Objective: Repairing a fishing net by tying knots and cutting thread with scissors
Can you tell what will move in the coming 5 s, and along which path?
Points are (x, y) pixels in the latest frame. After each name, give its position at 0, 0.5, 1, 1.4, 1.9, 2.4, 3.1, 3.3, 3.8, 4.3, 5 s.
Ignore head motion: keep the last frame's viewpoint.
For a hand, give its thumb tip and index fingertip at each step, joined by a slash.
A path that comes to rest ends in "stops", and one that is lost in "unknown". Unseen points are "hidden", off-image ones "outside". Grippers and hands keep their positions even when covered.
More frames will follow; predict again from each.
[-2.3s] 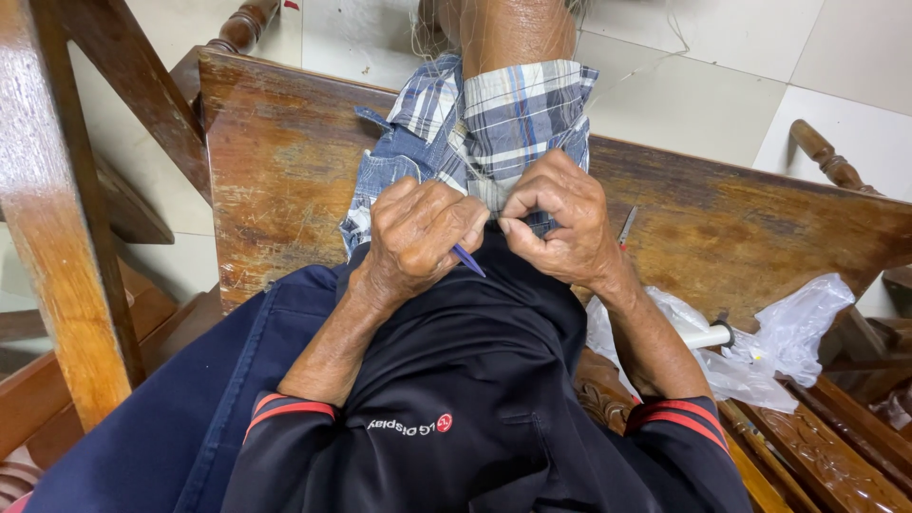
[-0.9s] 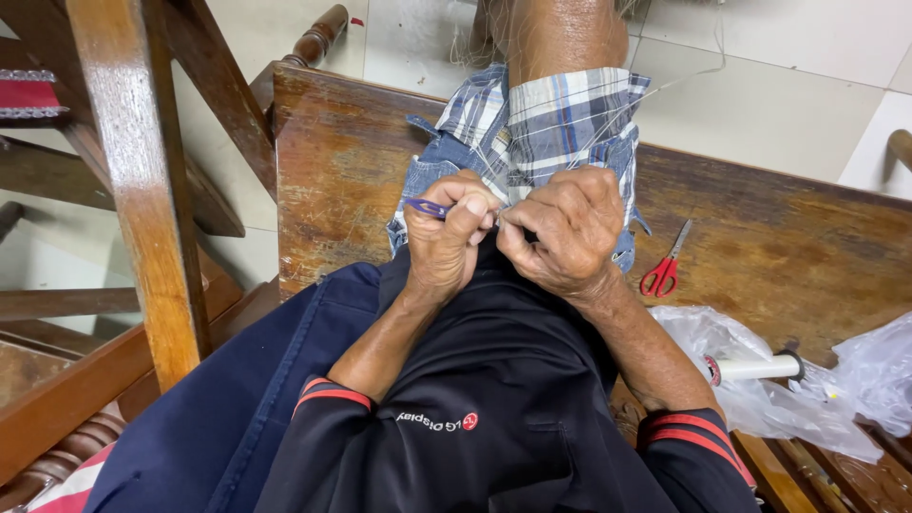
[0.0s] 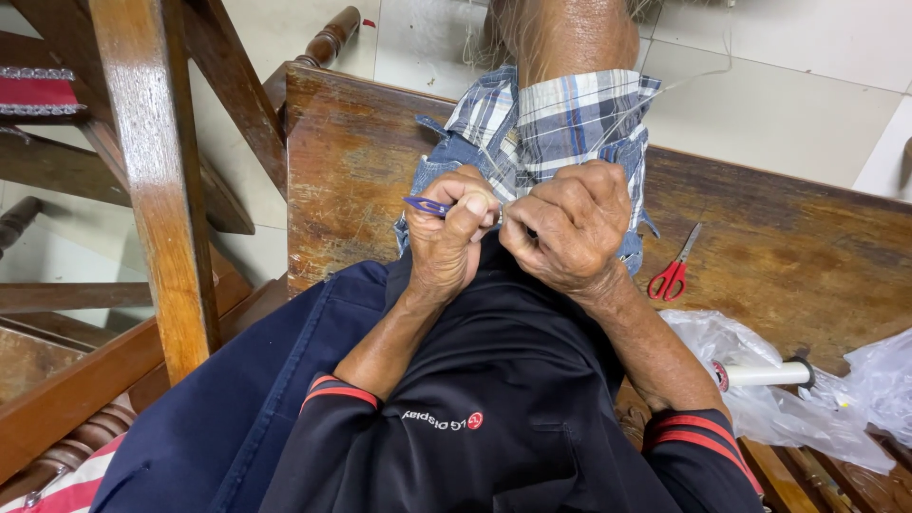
purple netting needle: (435, 208) (427, 207) (428, 216) (440, 232) (461, 250) (465, 251) (468, 261) (473, 262) (474, 257) (451, 245) (434, 208)
clear fishing net line: (502, 215) (495, 215) (498, 223) (512, 225) (516, 223) (528, 232) (528, 227) (527, 226) (533, 224) (525, 215) (530, 178)
left hand: (483, 194)/(491, 205) (476, 193)/(486, 200) (477, 209)/(487, 214) (495, 226)/(498, 229) (514, 222)/(510, 233) (517, 220)/(517, 230) (523, 229)/(520, 238) (527, 234)/(523, 242) (524, 229)/(525, 234) (500, 215)/(502, 221) (477, 181)/(480, 188)
right hand: (507, 198)/(517, 216) (500, 200)/(507, 218) (493, 226)/(503, 219) (506, 233)/(521, 219) (519, 222)/(519, 224) (535, 240)/(540, 243) (528, 232)/(536, 208) (530, 228)/(535, 213) (542, 223)/(544, 225) (551, 202)/(552, 212) (577, 185)/(575, 196)

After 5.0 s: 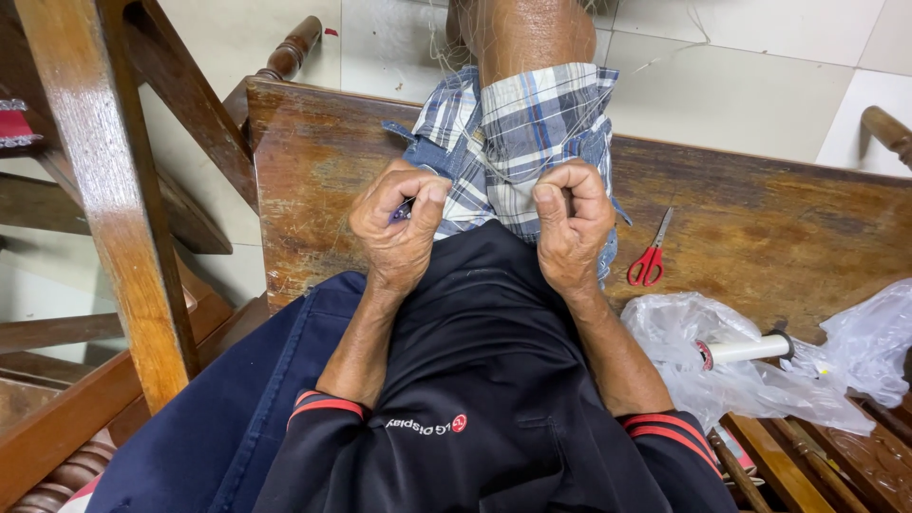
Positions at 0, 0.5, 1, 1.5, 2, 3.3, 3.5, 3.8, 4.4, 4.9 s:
purple netting needle: (402, 212) (407, 191) (458, 207) (392, 178) (392, 180) (413, 186) (417, 186) (451, 207) (464, 226) (383, 238)
clear fishing net line: (496, 175) (502, 174) (528, 194) (488, 170) (487, 163) (499, 176) (500, 179) (510, 197) (505, 196) (471, 228)
left hand: (442, 182)/(447, 189) (449, 175)/(457, 181) (509, 186)/(512, 181) (423, 149)/(444, 160) (431, 163)/(444, 169) (465, 171)/(481, 161) (468, 171)/(486, 157) (500, 188)/(514, 169) (508, 208)/(517, 205) (441, 223)/(463, 225)
right hand: (544, 179)/(543, 190) (547, 169)/(546, 180) (538, 198)/(540, 205) (525, 188)/(526, 194) (524, 184)/(525, 191) (517, 199)/(517, 206) (514, 203)/(514, 207) (512, 213)/(512, 219) (508, 193)/(515, 202) (461, 211)/(409, 128)

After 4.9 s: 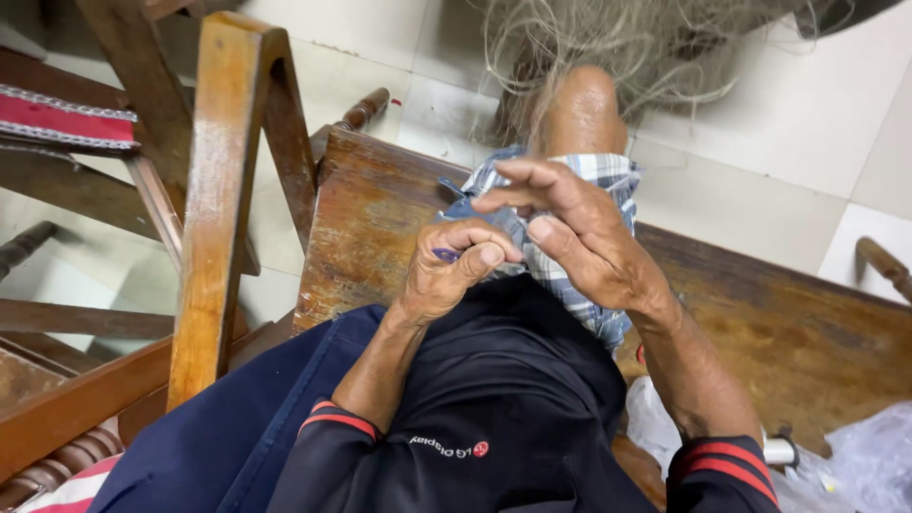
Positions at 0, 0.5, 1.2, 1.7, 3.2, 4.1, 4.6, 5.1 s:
purple netting needle: (447, 255) (469, 229) (492, 227) (499, 234) (527, 201) (546, 212) (512, 201) (510, 205)
clear fishing net line: (523, 258) (544, 234) (559, 223) (563, 220) (611, 186) (603, 168) (593, 212) (576, 229)
left hand: (500, 249)/(515, 256) (531, 221)/(543, 228) (556, 218)/(561, 224) (553, 214)/(559, 220) (605, 183)/(608, 194) (601, 179)/(603, 190) (584, 206)/(577, 225) (569, 225)/(556, 244)
right hand: (536, 229)/(501, 166) (548, 229)/(541, 201) (558, 221)/(564, 220) (575, 211)/(571, 218) (616, 185)/(631, 197) (612, 151)/(607, 160) (597, 209)/(598, 222) (576, 227)/(581, 252)

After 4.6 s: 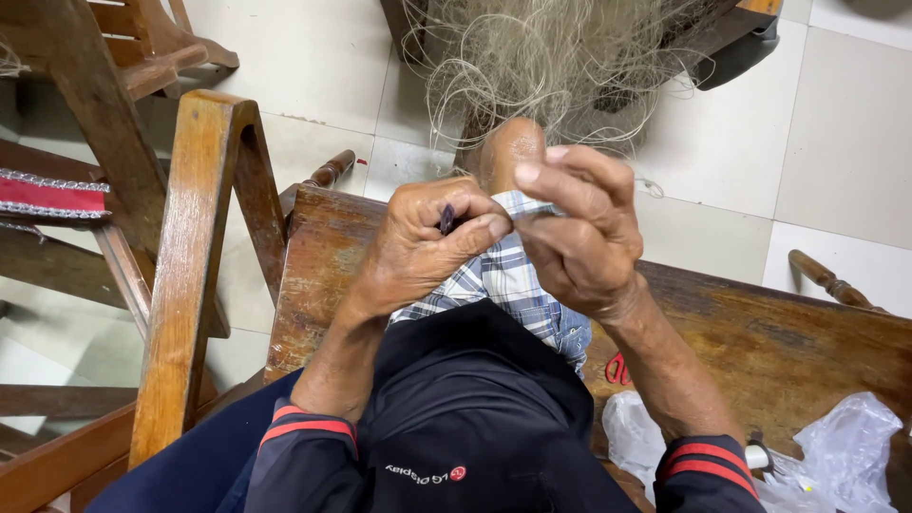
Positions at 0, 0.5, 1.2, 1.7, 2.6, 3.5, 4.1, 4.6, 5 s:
purple netting needle: (447, 218) (450, 224) (470, 262) (456, 258) (500, 258) (486, 276) (471, 305) (464, 285) (458, 279)
clear fishing net line: (513, 221) (505, 239) (503, 235) (505, 239) (540, 240) (522, 251) (493, 256) (514, 259) (514, 258)
left hand: (506, 217)/(503, 234) (499, 237)/(492, 254) (506, 239)/(501, 248) (496, 248)/(499, 259) (528, 243)/(538, 248) (513, 258)/(520, 251) (490, 286)/(497, 282) (482, 274)/(486, 279) (478, 270)/(484, 274)
right hand: (514, 217)/(518, 229) (502, 235)/(512, 258) (509, 230)/(520, 240) (515, 229)/(513, 238) (546, 240)/(542, 235) (534, 247)/(528, 252) (498, 242)/(495, 250) (543, 232)/(535, 248) (553, 230)/(545, 244)

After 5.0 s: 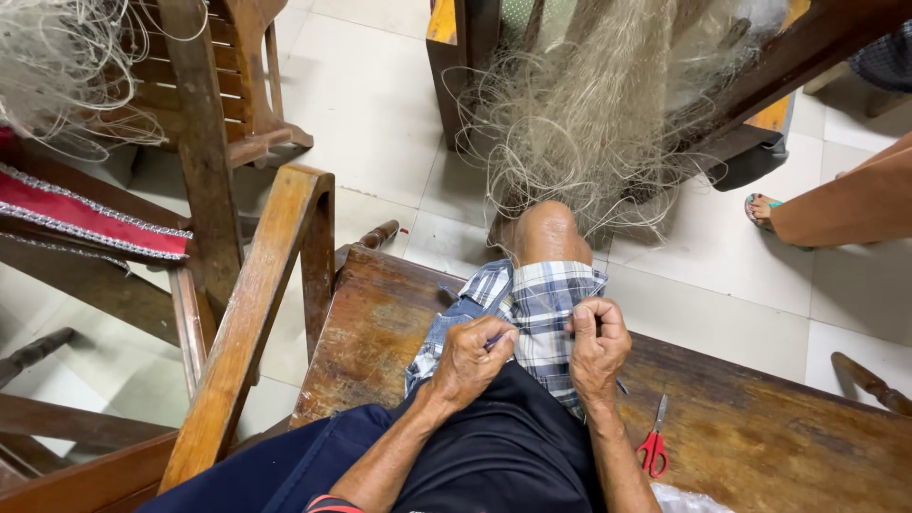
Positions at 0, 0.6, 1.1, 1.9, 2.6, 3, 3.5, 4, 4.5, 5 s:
purple netting needle: (493, 341) (500, 351) (513, 356) (528, 363) (523, 363) (525, 370) (514, 364) (523, 369) (510, 351) (485, 326)
clear fishing net line: (546, 326) (546, 327) (550, 333) (567, 336) (564, 343) (570, 344) (571, 363) (541, 354) (570, 316) (571, 328)
left hand: (513, 333)/(517, 338) (521, 345)/(521, 354) (533, 351)/(534, 358) (550, 361)/(546, 366) (547, 358)/(542, 369) (551, 366)/(547, 378) (536, 355)/(539, 364) (553, 359)/(563, 359) (531, 340)/(541, 326) (510, 314)/(514, 319)
right hand: (583, 303)/(576, 316) (576, 308)/(571, 318) (568, 310)/(567, 320) (587, 313)/(581, 318) (586, 311)/(582, 316) (595, 313)/(586, 317) (622, 340)/(614, 351) (570, 342)/(539, 320) (604, 322)/(580, 302) (633, 326)/(605, 300)

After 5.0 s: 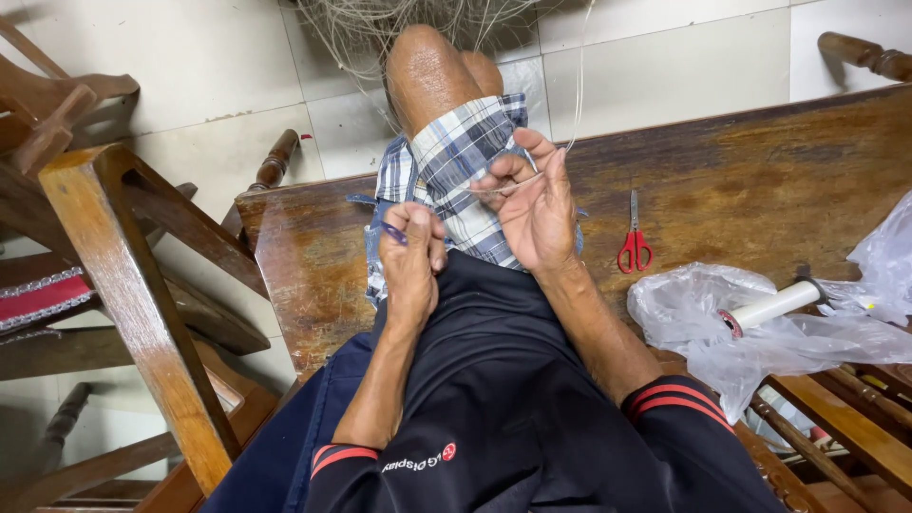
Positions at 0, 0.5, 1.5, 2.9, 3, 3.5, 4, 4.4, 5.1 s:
purple netting needle: (396, 235) (417, 192) (423, 220) (403, 214) (398, 216) (391, 217) (393, 215) stops
clear fishing net line: (492, 190) (474, 200) (475, 215) (487, 199) (487, 198) (495, 195) (489, 196) (485, 209) (455, 209)
left hand: (416, 209)/(426, 210) (443, 189)/(453, 190) (436, 203)/(438, 198) (413, 199)/(419, 193) (408, 199)/(414, 193) (400, 202)/(405, 196) (402, 200)/(408, 198) (402, 199)/(411, 193) (407, 199)/(416, 192)
right hand: (561, 152)/(520, 135) (547, 170)/(509, 159) (502, 195)/(498, 188) (561, 148)/(555, 142) (569, 147)/(559, 141) (582, 147)/(572, 143) (575, 147)/(576, 140) (556, 164)/(552, 143) (484, 201)/(483, 169)

